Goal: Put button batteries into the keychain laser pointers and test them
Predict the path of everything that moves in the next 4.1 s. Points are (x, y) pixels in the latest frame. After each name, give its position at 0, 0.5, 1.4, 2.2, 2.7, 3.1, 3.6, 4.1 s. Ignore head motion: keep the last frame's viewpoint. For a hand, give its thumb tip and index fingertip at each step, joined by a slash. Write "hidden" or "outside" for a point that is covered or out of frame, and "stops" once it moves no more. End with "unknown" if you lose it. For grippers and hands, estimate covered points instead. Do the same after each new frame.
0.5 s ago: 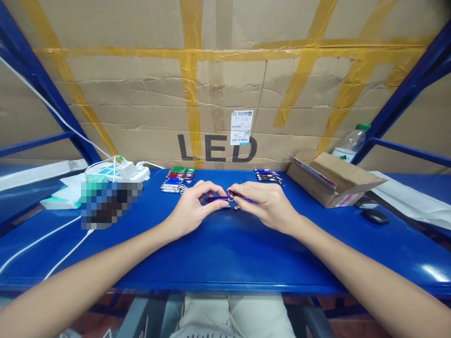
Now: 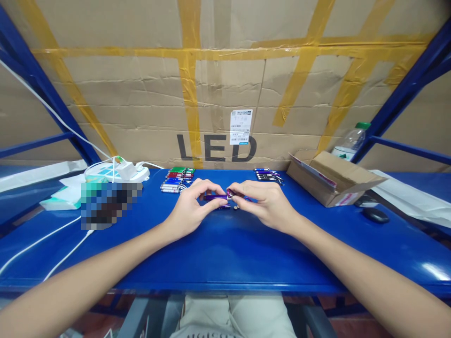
purple laser pointer with carabiner: (223, 196) (222, 193) (227, 210) (236, 236) (234, 240) stops
left hand: (228, 200)/(225, 197) (223, 197)/(220, 193) (230, 211)/(231, 211) (230, 240)/(226, 232) (229, 214)/(226, 216) (223, 211)/(224, 208) (223, 206)/(225, 203) (227, 212)/(227, 207)
right hand: (235, 197)/(226, 196) (234, 197)/(225, 197) (241, 208)/(242, 213) (249, 246)/(257, 234) (239, 212)/(244, 216) (238, 207)/(232, 206) (238, 210)/(236, 212) (239, 212)/(230, 209)

